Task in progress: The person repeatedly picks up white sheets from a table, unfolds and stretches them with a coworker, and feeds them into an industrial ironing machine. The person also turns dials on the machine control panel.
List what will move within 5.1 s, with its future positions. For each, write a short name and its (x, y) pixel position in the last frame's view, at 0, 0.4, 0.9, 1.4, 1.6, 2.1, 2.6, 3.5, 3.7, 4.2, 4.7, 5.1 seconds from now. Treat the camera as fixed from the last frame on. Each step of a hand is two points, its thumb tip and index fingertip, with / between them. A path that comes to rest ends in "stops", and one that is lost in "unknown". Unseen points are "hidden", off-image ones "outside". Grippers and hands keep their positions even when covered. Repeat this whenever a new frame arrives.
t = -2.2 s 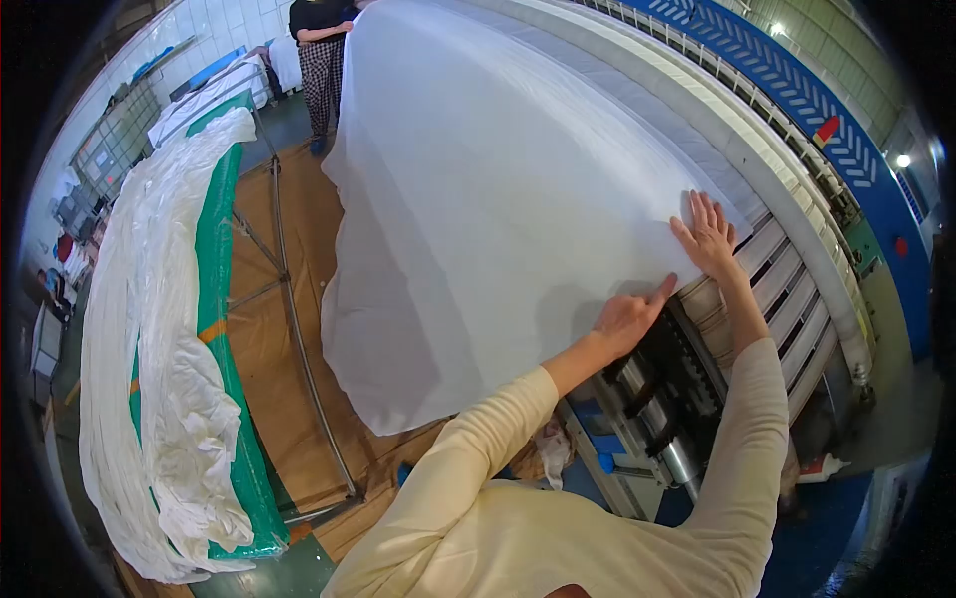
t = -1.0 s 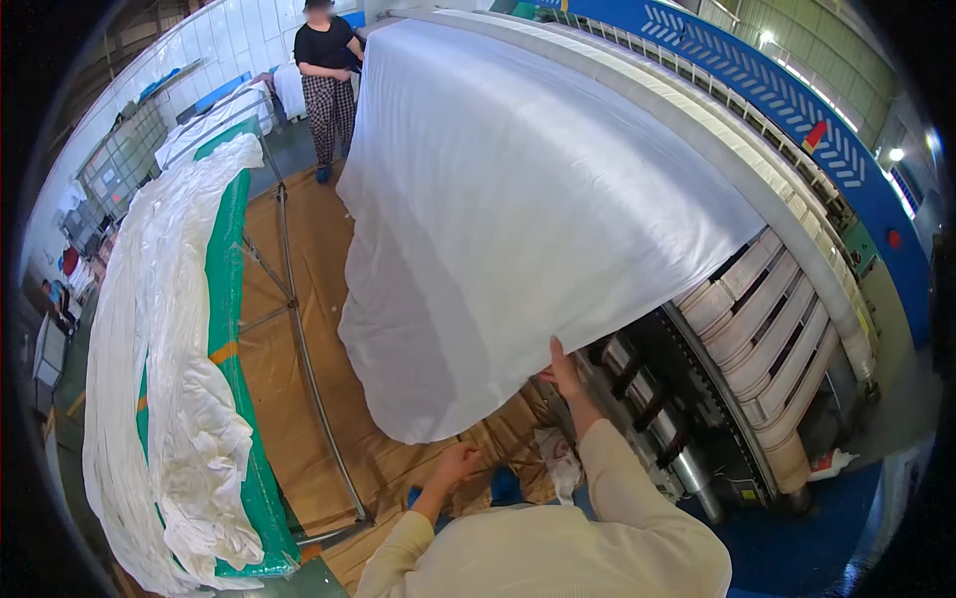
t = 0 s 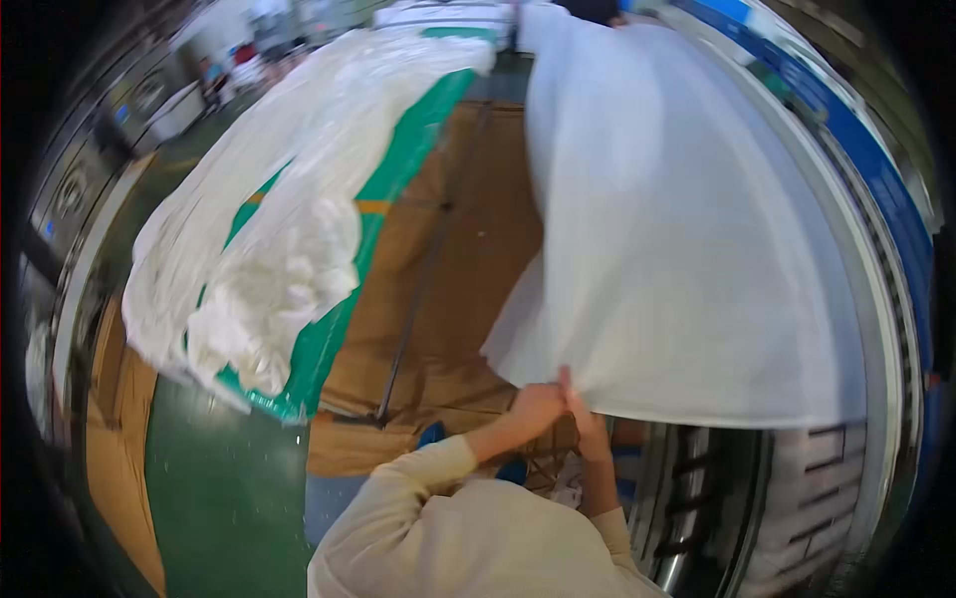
white sheet: (680, 239) (552, 234) (442, 183) (577, 218) stops
white sheet: (306, 224) (306, 224) (281, 250) (240, 246) (238, 273) (322, 245) (437, 244) (487, 253) (488, 248) (493, 258) (550, 277) (664, 262)
left hand: (559, 400)/(565, 371) (422, 352)/(415, 334) (231, 313)/(219, 319) (207, 305)/(207, 296) (296, 341)/(298, 331) (238, 379)/(258, 358) (432, 390)/(457, 366) (505, 384)/(528, 372) (497, 366)/(514, 352) (496, 353)/(509, 337) (547, 365)/(536, 320) (499, 334)/(506, 319)
right hand: (593, 385)/(581, 384) (615, 401)/(608, 400) (632, 387)/(629, 381) (467, 331)/(461, 334) (287, 269)/(281, 285) (483, 245)/(478, 229) (532, 361)/(530, 360) (540, 391)/(511, 380) (532, 394)/(510, 395) (544, 408)/(521, 428) (646, 385)/(665, 360) unknown

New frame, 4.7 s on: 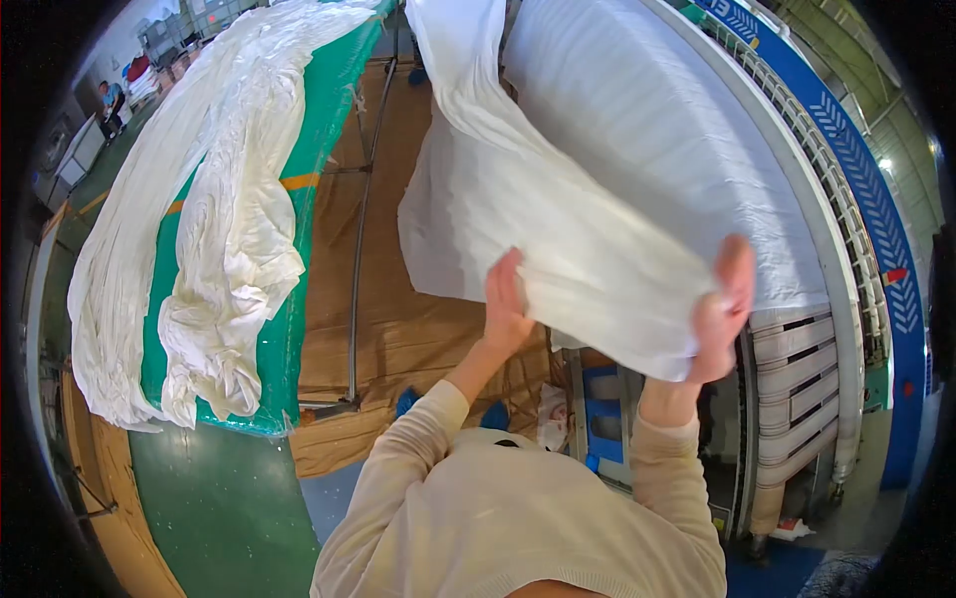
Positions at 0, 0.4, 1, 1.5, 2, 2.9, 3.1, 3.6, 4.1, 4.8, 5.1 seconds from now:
white sheet: (672, 135) (672, 135) (672, 135) (672, 135) (771, 192) (733, 171) (733, 171) (733, 171) (733, 171) hidden hidden
white sheet: (538, 209) (676, 197) (616, 237) (543, 194) (589, 176) (572, 155) (541, 155) (702, 196) (769, 235) (738, 208) (698, 209)
left hand: (542, 301)/(525, 257) (479, 280)/(484, 263) (366, 351)/(341, 325) (463, 359)/(461, 327) (479, 339)/(492, 299) (481, 319)/(484, 285) (444, 322)/(438, 290) (509, 353)/(508, 314) (696, 388)/(730, 361) (726, 350)/(754, 334) (715, 379)/(737, 361)
right hand: (707, 294)/(712, 269) (915, 257)/(926, 219) (703, 279)/(703, 268) (623, 310)/(640, 293) (738, 314)/(731, 312) (533, 321)/(517, 331) (497, 316)/(466, 324) (641, 262)/(625, 269) (844, 299)/(834, 301) (801, 287)/(816, 271) (789, 289)/(805, 279)

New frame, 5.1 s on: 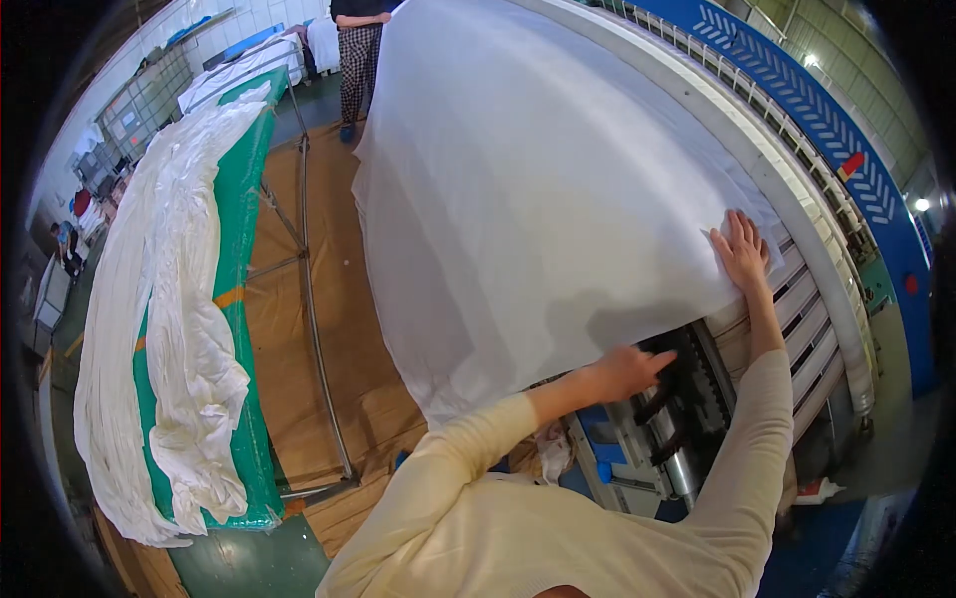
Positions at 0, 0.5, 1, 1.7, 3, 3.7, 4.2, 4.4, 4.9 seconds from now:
white sheet: (530, 209) (497, 200) (461, 217) (449, 207) (556, 196) stops
white sheet: (194, 344) (194, 344) (194, 344) (184, 380) (200, 368) (194, 384) (226, 311) (210, 319) (188, 338)
left hand: (648, 379)/(668, 351) (421, 429)/(420, 420) (238, 444)/(229, 438) (165, 444)/(168, 446) (190, 325)/(179, 320) (163, 361)/(164, 350) (204, 459)/(172, 443) (245, 488)/(202, 470) (263, 420)/(232, 396)
right hand: (718, 239)/(736, 219) (635, 332)/(644, 325) (554, 360)/(558, 350) (606, 326)/(609, 329) (420, 379)/(436, 343) (210, 354)/(207, 349) (239, 233)/(229, 234) (213, 260)/(211, 261) (160, 431)/(168, 418)

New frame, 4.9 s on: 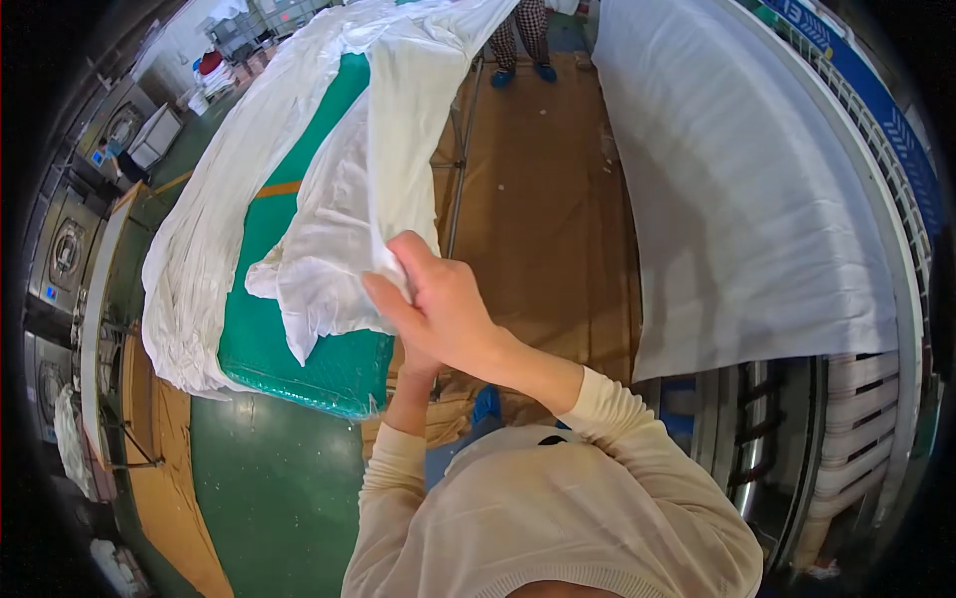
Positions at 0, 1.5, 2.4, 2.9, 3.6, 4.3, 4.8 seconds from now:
white sheet: (747, 202) (747, 202) (747, 202) (778, 239) (816, 274) stops
white sheet: (373, 194) (290, 208) (547, 248) (668, 281) (634, 232) (631, 247) (490, 231)
left hand: (456, 310)/(420, 272) (62, 226)/(60, 182) (434, 102)/outside (671, 286)/(695, 260) (683, 325)/(706, 320) (347, 233)/(350, 240) (502, 303)/(495, 299)
right hand: (374, 284)/(395, 271) (495, 188)/(487, 194) (722, 346)/(719, 338) (755, 349)/(753, 343) (713, 321)/(694, 309) unknown

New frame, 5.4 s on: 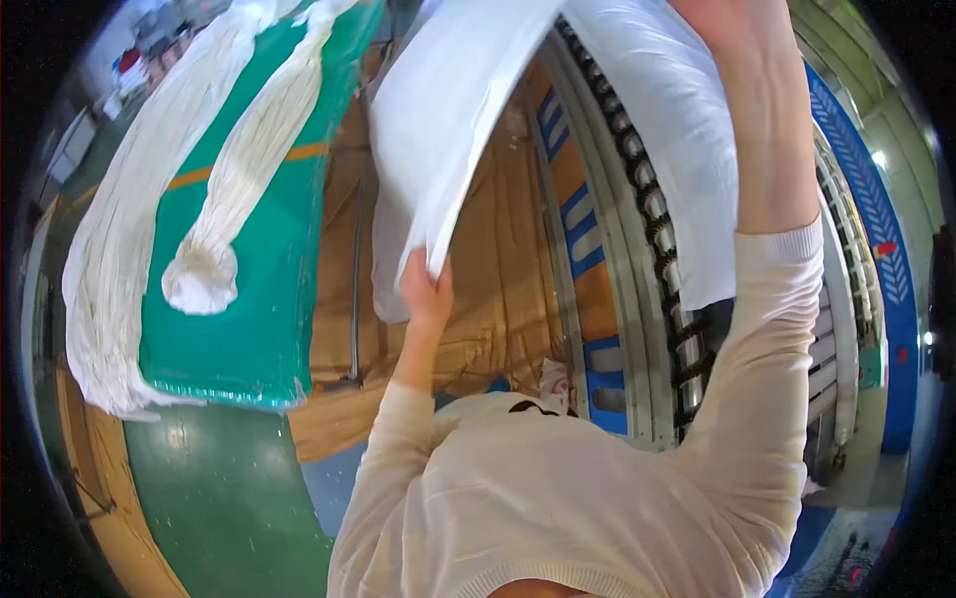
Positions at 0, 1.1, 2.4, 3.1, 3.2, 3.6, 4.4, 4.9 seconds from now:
white sheet: (441, 120) (737, 180) (678, 184) (657, 150) (638, 153) (683, 180) (674, 157) (649, 144)
left hand: (440, 265)/(427, 244) (643, 316)/(647, 309) (566, 338)/(561, 335) (527, 349)/(522, 347) (526, 355)/(521, 353) (524, 347)/(519, 351) (511, 303)/(494, 294) (364, 291)/(365, 290)
right hand: outside (797, 244)/(802, 247) (808, 254)/(811, 257) (704, 259)/(704, 253) (682, 251)/(677, 247) (671, 256)/(663, 252) (700, 254)/(691, 253) (672, 273)/(671, 274)

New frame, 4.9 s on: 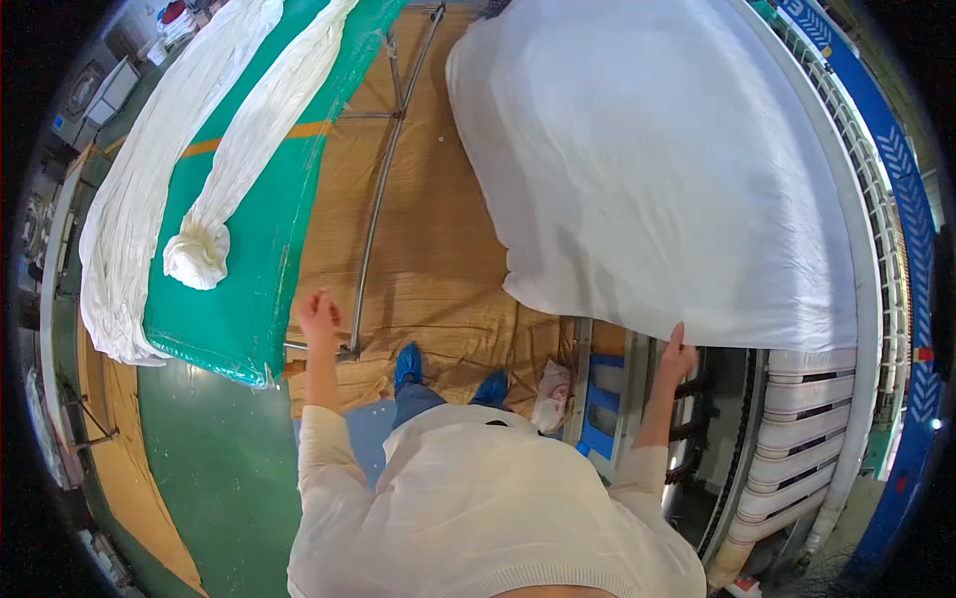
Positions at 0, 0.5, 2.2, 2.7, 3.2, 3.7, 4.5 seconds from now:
white sheet: (657, 179) (615, 151) (722, 226) stops
white sheet: (261, 127) (239, 134) (299, 172) (497, 171) (467, 139) (459, 134) (487, 223)
left hand: (328, 295)/(330, 293) (219, 266)/(203, 256) (304, 329)/(304, 321) (434, 330)/(454, 324) (462, 309)/(483, 303) (412, 264)/(437, 265) (480, 310)/(492, 311)
right hand: (679, 327)/(679, 325) (709, 325)/(708, 325) (603, 337)/(602, 328) (484, 277)/(496, 259) (364, 200)/(367, 172) (479, 328)/(457, 320) (519, 404)/(533, 382)

